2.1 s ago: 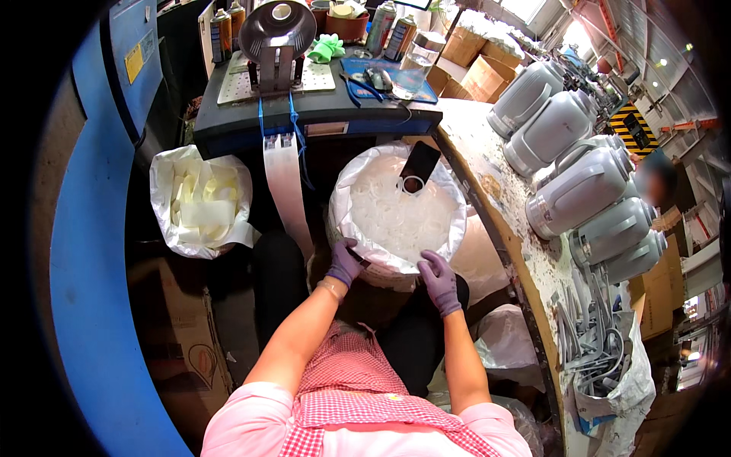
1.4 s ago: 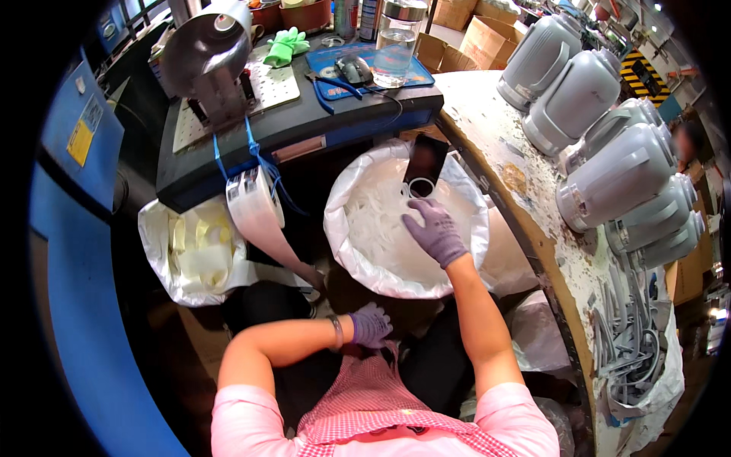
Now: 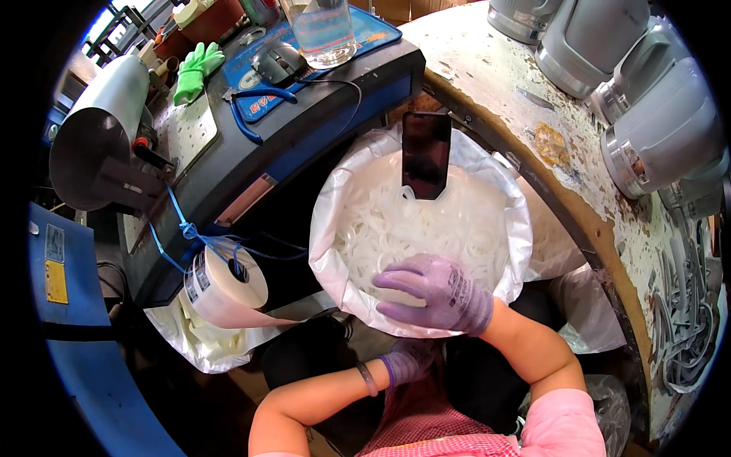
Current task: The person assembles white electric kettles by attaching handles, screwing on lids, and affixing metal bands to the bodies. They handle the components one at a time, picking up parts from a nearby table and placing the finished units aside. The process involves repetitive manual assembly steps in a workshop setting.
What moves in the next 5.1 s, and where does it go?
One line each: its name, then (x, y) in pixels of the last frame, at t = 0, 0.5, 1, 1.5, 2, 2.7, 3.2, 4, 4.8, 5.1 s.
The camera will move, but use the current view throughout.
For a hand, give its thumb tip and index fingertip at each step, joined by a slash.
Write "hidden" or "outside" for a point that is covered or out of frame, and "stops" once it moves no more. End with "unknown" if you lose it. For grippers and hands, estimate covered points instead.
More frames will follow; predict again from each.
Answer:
light grey kettle body: hidden hidden hidden hidden hidden (285, 446) (288, 424) outside outside outside
left hand: (431, 364)/(439, 346) (433, 365)/(442, 347) (436, 364)/(444, 346) (438, 361)/(440, 348) (433, 360)/(430, 350) (329, 454)/outside (294, 445)/(293, 442) outside/(442, 452) outside/(438, 422) outside
right hand: (387, 307)/(382, 283) (371, 335)/(357, 317) (370, 335)/(361, 321) (370, 334)/(360, 321) (384, 291)/(370, 280) (460, 292)/(446, 274) (442, 392)/(427, 382) outside/(484, 456) (555, 449)/(559, 441) unknown

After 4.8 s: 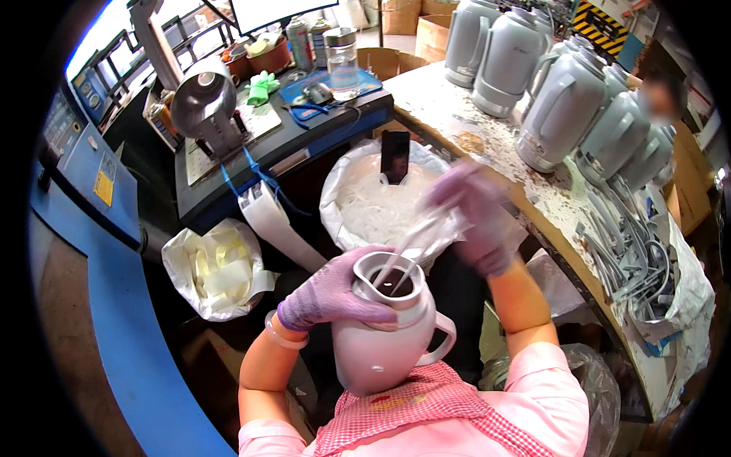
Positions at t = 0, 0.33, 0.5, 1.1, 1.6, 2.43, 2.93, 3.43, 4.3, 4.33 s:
light grey kettle body: (383, 326) (345, 327) (310, 327) (361, 296) (362, 296) (356, 292) (321, 298) (373, 257) (383, 267) (384, 268)
thin plastic sprue: (411, 243) (495, 28) hidden hidden hidden hidden hidden hidden hidden hidden
translucent sealing ring: hidden hidden hidden (405, 207) (406, 237) (375, 294) hidden hidden hidden hidden
left hand: (391, 317)/(397, 249) (345, 355)/(347, 274) (315, 362)/(292, 285) (379, 322)/(363, 270) (387, 312)/(354, 265) (397, 310)/(372, 269) (361, 322)/(299, 282) (379, 334)/(340, 300) (383, 342)/(348, 309) (383, 342)/(348, 308)
right hand: (457, 211)/(453, 199) (499, 47)/(508, 33) (414, 117)/(415, 110) (400, 209)/(400, 197) (406, 281)/(390, 257) (390, 304)/(377, 296) (438, 248)/(415, 211) (375, 167)/(376, 142) (263, 208)/(259, 200) (264, 207)/(260, 200)

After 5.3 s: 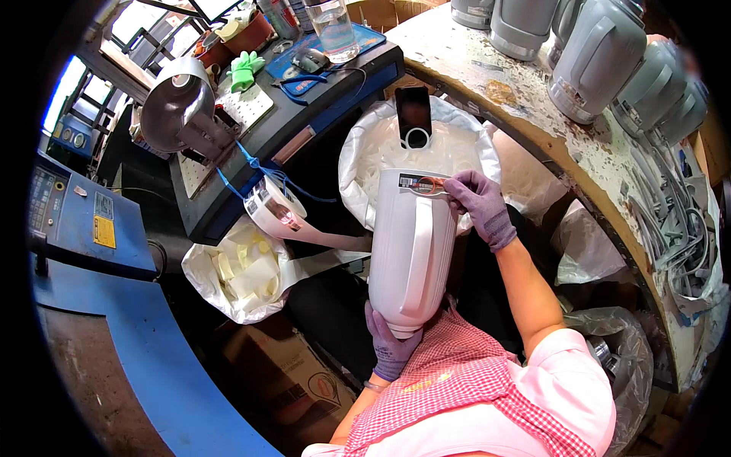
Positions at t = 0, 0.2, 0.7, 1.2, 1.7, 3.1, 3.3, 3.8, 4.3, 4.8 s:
light grey kettle body: (411, 251) (410, 251) (417, 249) (380, 262) (325, 41) (180, 102) stops
light grey kettle body: (177, 109) (177, 109) (177, 109) (177, 109) (177, 109) (206, 286) (289, 232) (372, 339) (459, 337) (432, 321)
printed label sticker: (420, 184) (421, 185) (435, 187) hidden hidden hidden hidden hidden hidden hidden
grey U-shaped carry handle: hidden hidden hidden hidden hidden hidden hidden hidden (657, 168) (677, 145)
left hand: (419, 325)/(375, 309) (419, 324)/(375, 309) (419, 325)/(381, 309) (326, 345)/(291, 306) (174, 134)/(159, 140) (248, 370)/(235, 350) (283, 369)/(241, 303) (275, 273)/(295, 233) (257, 352)/(237, 231) (307, 376)/(241, 274)
right hand: (448, 181)/(449, 186) (448, 181)/(448, 186) (455, 183)/(459, 161) (460, 184)/(446, 155) (462, 63)/(442, 61) (245, 151)/(238, 142) (329, 228)/(311, 179) (459, 326)/(437, 294) (656, 163)/(650, 163) (654, 134)/(651, 135)

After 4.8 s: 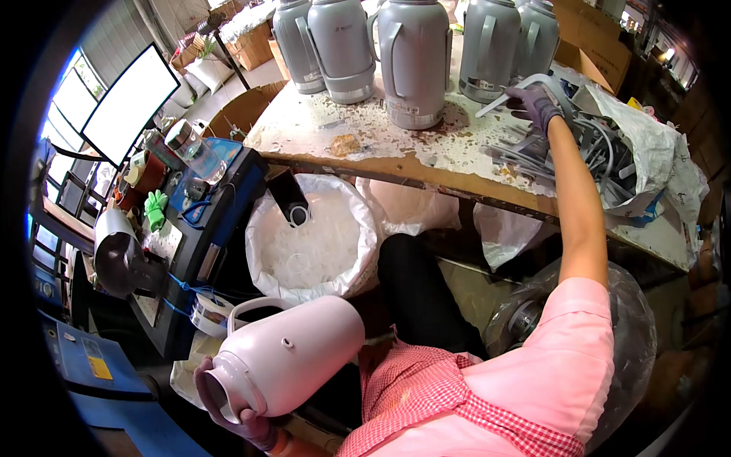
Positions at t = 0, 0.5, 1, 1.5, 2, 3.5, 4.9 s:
light grey kettle body: (286, 356) (307, 367) (322, 393) (393, 380) (363, 375) (333, 339) (261, 318)
grey U-shaped carry handle: (537, 80) (448, 70) (274, 292) (320, 296) (308, 275) (219, 417) (196, 410)
kettle base with metal band: hidden hidden hidden hidden hidden (524, 283) (434, 296)
left hand: (247, 417)/(196, 366) (327, 428)/(253, 386) (380, 436)/(314, 428) (339, 384)/(344, 350) (265, 401)/(256, 340) (244, 391)/(235, 375) (220, 389)/(195, 382)
right hand: (507, 88)/(507, 91) (458, 140)/(464, 142) (313, 311)/(308, 313) (383, 272)/(357, 301) (366, 259)/(336, 274) (539, 292)/(540, 278) (446, 299)/(453, 299)

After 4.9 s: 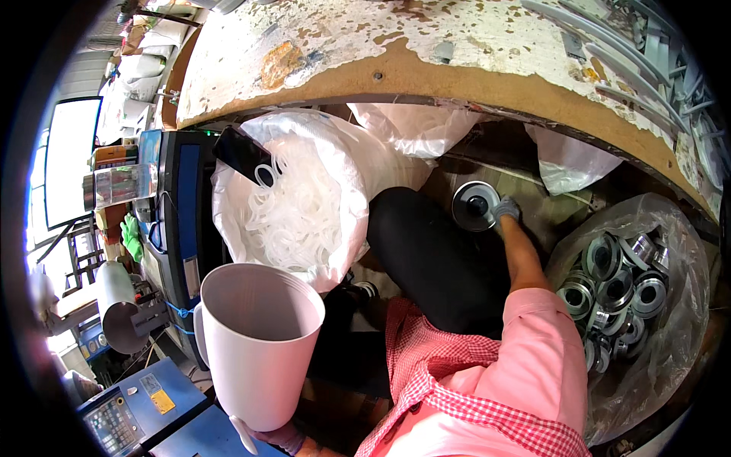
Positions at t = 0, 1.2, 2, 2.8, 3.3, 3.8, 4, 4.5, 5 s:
light grey kettle body: (119, 308) (119, 308) (119, 308) (119, 308) (119, 308) (119, 308) (119, 308) (119, 308) (97, 322)
light grey kettle body: (260, 343) (330, 414) (269, 456) (307, 453) (157, 155) (155, 24) (136, 52) stops
grey U-shaped carry handle: (244, 438) (278, 424) outside (223, 454) hidden hidden hidden hidden hidden
kettle base with metal band: (475, 206) (423, 374) (358, 325) (347, 280) (340, 249) (244, 60) (216, 86) stops
left hand: (255, 411)/(236, 409) (293, 383)/(299, 366) outside/(240, 455) outside/(220, 456) (362, 407)/(302, 384) (299, 407)/(282, 389) (279, 396)/(268, 380) (272, 351)/(262, 342) (271, 347)/(261, 336)
right hand: (490, 209)/(499, 207) (442, 397)/(419, 401) (371, 360)/(363, 309) (391, 432)/(365, 408) outside (213, 26)/outside (234, 207)/(216, 199) (137, 321)/(118, 301) (99, 304)/(101, 293)

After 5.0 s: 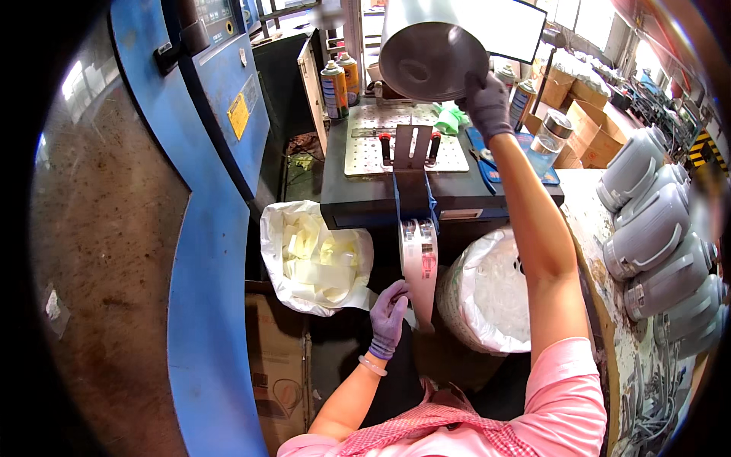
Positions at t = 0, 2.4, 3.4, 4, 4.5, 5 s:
light grey kettle body: (434, 48) (431, 370) (451, 445) (483, 447) (514, 423) (460, 397)
grey U-shaped carry handle: hidden hidden (508, 360) (531, 367) (570, 348) (421, 415)
left hand: (403, 296)/(403, 280) (479, 434)/(478, 347) outside (481, 419)/(493, 402) (491, 402)/(491, 366) (458, 395)/(460, 352)
right hand: (473, 76)/(469, 77) (635, 450)/(642, 446) (516, 380)/(505, 379) (555, 396)/(539, 393) (571, 398)/(558, 381) outside

